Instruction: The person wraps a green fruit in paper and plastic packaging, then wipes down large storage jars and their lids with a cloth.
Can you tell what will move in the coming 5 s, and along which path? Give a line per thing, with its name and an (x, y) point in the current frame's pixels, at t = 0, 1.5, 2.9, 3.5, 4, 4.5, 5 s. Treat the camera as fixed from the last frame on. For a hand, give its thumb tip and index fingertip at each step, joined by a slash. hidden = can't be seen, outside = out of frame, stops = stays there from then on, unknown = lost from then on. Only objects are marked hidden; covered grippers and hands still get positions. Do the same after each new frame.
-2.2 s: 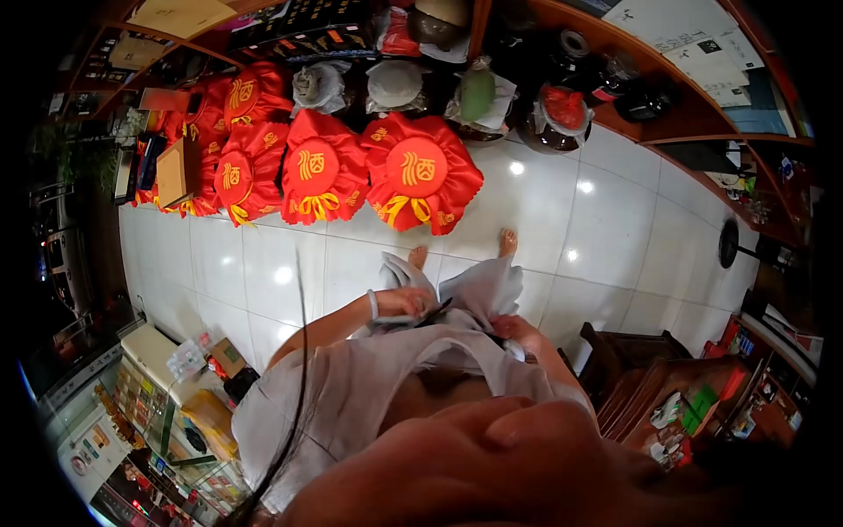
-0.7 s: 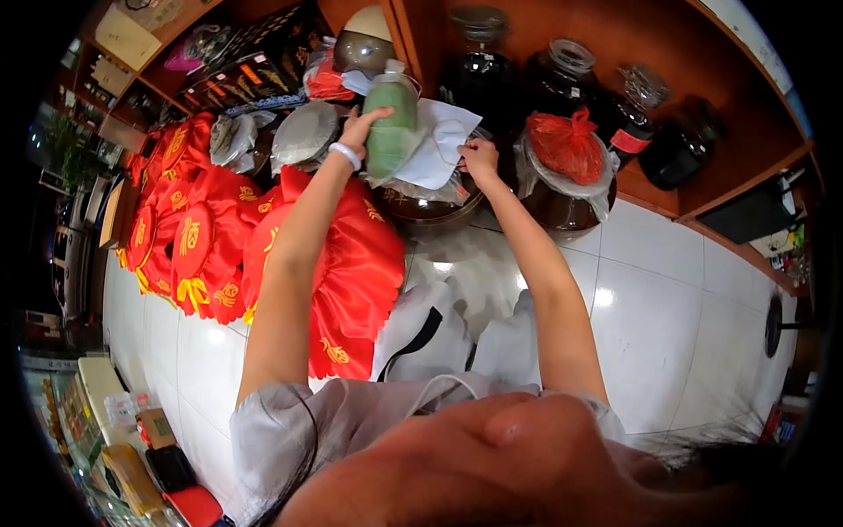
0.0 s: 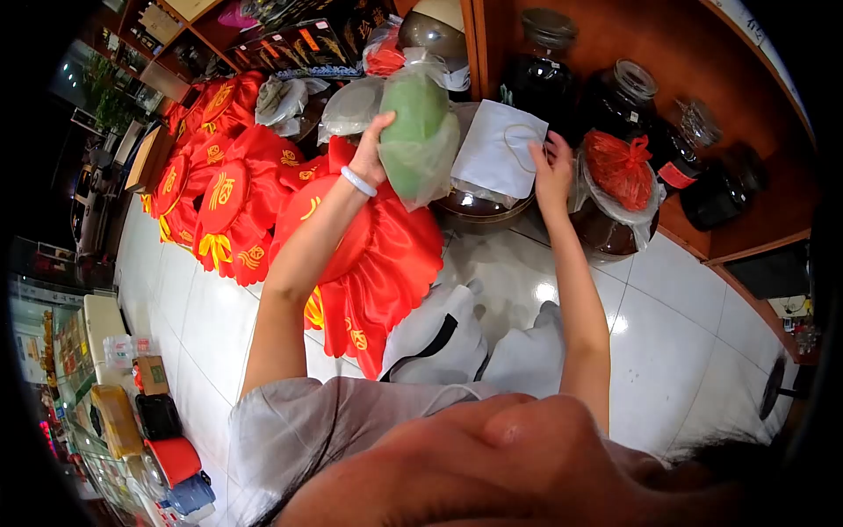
green fruit in a translucent bag: (415, 132) (393, 265) (339, 310) (339, 247) (428, 230) (440, 223) (424, 235)
left hand: (393, 112)/(414, 113) (446, 185)/(453, 177) (394, 182)/(426, 185) (378, 176)/(406, 168) (388, 192)/(414, 177) (365, 177)/(398, 168) (375, 184)/(423, 178)
right hand: (532, 144)/(548, 135) (506, 190)/(468, 183) (474, 202)/(460, 193) (420, 233)/(441, 180) (418, 225)/(449, 177) (462, 220)/(458, 201) (467, 201)/(468, 197)

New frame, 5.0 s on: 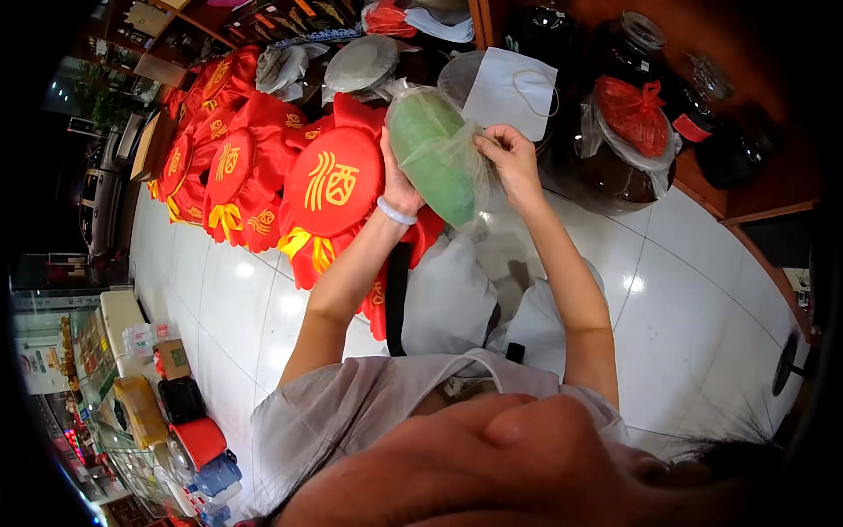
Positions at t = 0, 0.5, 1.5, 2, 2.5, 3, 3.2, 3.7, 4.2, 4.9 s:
green fruit in a translucent bag: (433, 154) (418, 168) (409, 165) (382, 175) (371, 179) (317, 195) (248, 210) (301, 177) (317, 180) (316, 176)
white paper sheet with a rubber band: (510, 95) (510, 95) (510, 95) (510, 95) (582, 19) (438, 87) (352, 158) (355, 181) (373, 196) (373, 196)
left hand: (381, 129)/(431, 121) (371, 151)/(425, 135) (351, 147)/(401, 132) (330, 165)/(387, 140) (338, 169)/(383, 149) (260, 186)/(307, 156) (201, 208)/(238, 173) (258, 146)/(292, 143) (294, 140)/(299, 139) (282, 77)/(279, 72)
right hand: (478, 140)/(479, 137) (460, 153)/(457, 150) (463, 185)/(456, 170) (546, 102)/(573, 93) (613, 45)/(615, 44) (472, 92)/(470, 91) (378, 147)/(377, 151) (353, 181)/(366, 175) (326, 155)/(329, 126) (545, 194)/(544, 192)

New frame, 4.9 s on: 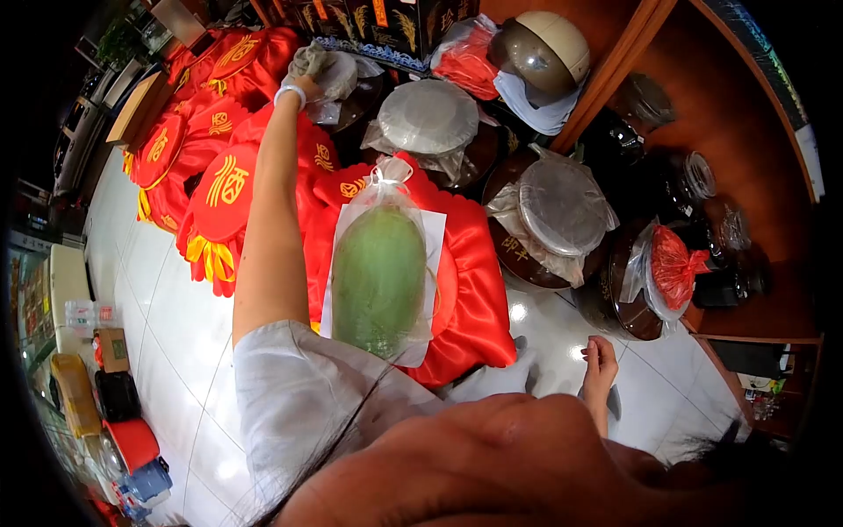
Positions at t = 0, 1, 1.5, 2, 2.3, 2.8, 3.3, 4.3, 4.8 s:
grey wiping cloth: (311, 62) (486, 159) (501, 123) (462, 167) (505, 157) (600, 170) (603, 183) (610, 252) (609, 226)
left hand: (321, 88)/(317, 78) (387, 139)/(389, 126) (417, 147)/(412, 101) stops
right hand: (593, 343)/(590, 339) (461, 162)/(468, 163) (493, 117)/(499, 122) (434, 177)/(438, 178) (516, 143)/(516, 142) (595, 194)/(593, 184) (592, 180)/(594, 172) (592, 262)/(604, 250) (609, 210)/(607, 211)

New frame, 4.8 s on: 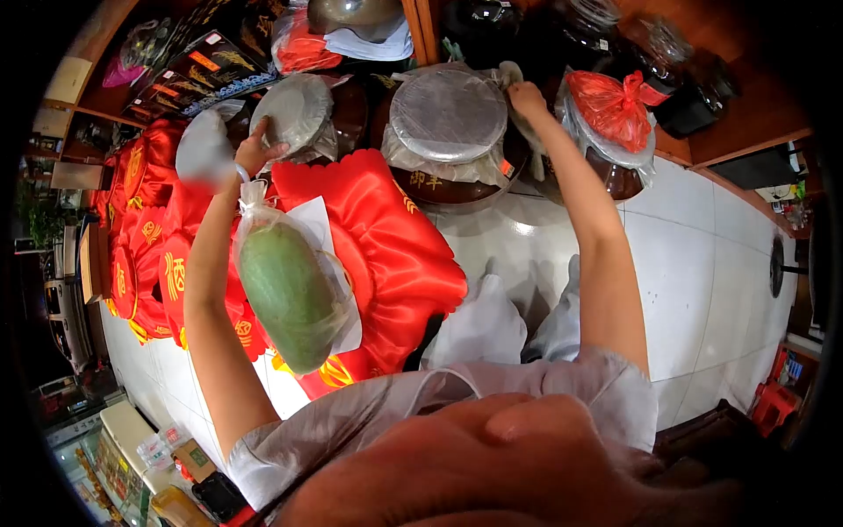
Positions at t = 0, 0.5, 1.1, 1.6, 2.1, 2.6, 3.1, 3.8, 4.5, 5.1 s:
grey wiping cloth: (519, 103) (449, 56) (370, 114) (389, 144) (459, 186) (486, 211) (615, 178) (610, 176) (626, 208) (589, 218)
right hand: (508, 87)/(510, 90) (446, 59)/(452, 58) (368, 122)/(375, 115) (420, 199)/(419, 194) (453, 220)/(460, 186) (510, 192)/(501, 189) (595, 183)/(608, 168) (591, 179)/(606, 165) (650, 191)/(648, 193) (614, 205)/(607, 202)

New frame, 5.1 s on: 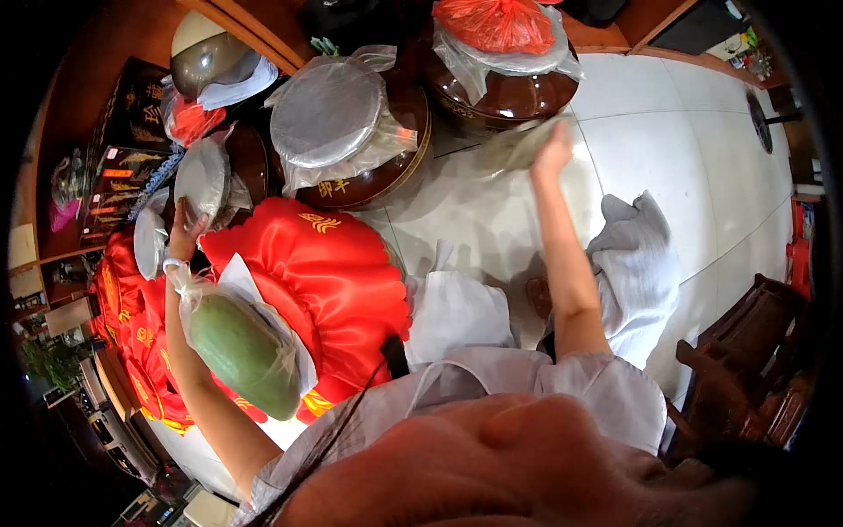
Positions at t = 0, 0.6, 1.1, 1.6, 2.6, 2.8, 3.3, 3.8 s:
grey wiping cloth: (529, 145) (432, 73) (414, 54) (567, 131) (476, 177) (420, 85) (396, 143) (395, 147)
right hand: (550, 120)/(543, 120) (429, 91)/(424, 76) (409, 75)/(410, 70) (590, 110)/(585, 105) (476, 158)/(469, 169) (410, 118)/(416, 96) (393, 177)/(392, 166) (398, 179)/(394, 162)

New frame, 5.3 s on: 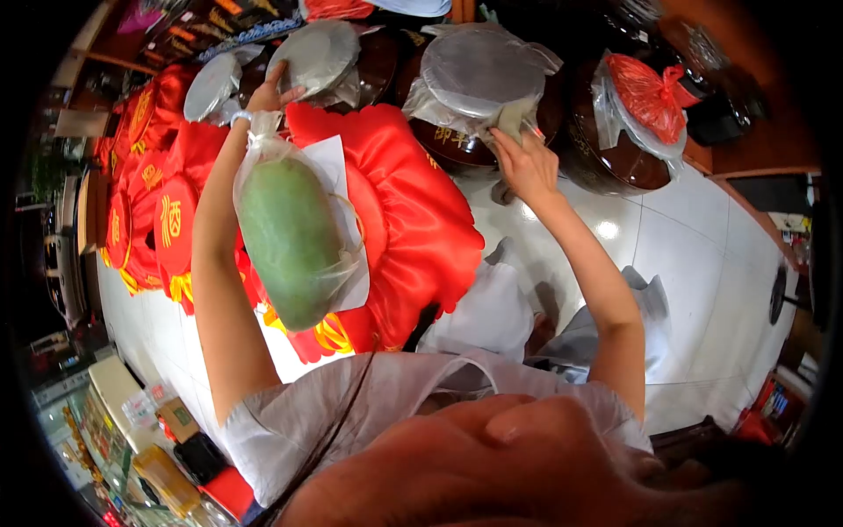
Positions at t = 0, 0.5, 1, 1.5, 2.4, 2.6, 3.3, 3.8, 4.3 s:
grey wiping cloth: (515, 125) (568, 150) (466, 196) (534, 164) (443, 139) (441, 51) (447, 20) (490, 13) (570, 31)
right hand: (499, 147)/(499, 131) (553, 152)/(582, 139) (479, 174)/(466, 166) (558, 147)/(547, 143) (435, 151)/(448, 151) (422, 30)/(418, 26) (459, 23)/(471, 20) (500, 24)/(502, 28) (553, 5)/outside

